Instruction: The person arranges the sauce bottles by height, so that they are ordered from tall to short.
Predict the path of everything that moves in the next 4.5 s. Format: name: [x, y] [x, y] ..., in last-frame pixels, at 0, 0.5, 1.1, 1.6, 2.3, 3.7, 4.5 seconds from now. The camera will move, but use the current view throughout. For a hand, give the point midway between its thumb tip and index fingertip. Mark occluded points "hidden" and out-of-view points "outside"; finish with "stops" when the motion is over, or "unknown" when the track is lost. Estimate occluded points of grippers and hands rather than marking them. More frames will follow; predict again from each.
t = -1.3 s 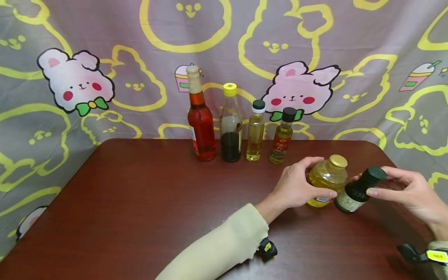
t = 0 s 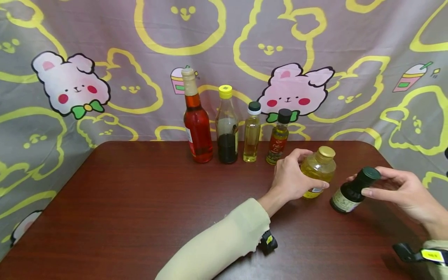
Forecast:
squat yellow oil bottle with gold cap: [317, 172] [309, 155] [307, 146] stops
small dark bottle with green cap: [354, 191] [353, 191] [353, 191] [353, 191] [352, 191] [340, 150] [331, 149]
left hand: [321, 167] [312, 150] [310, 142] [308, 140] [306, 141] stops
right hand: [361, 183] [361, 183] [360, 183] [360, 184] [355, 185] [343, 143] [333, 143]

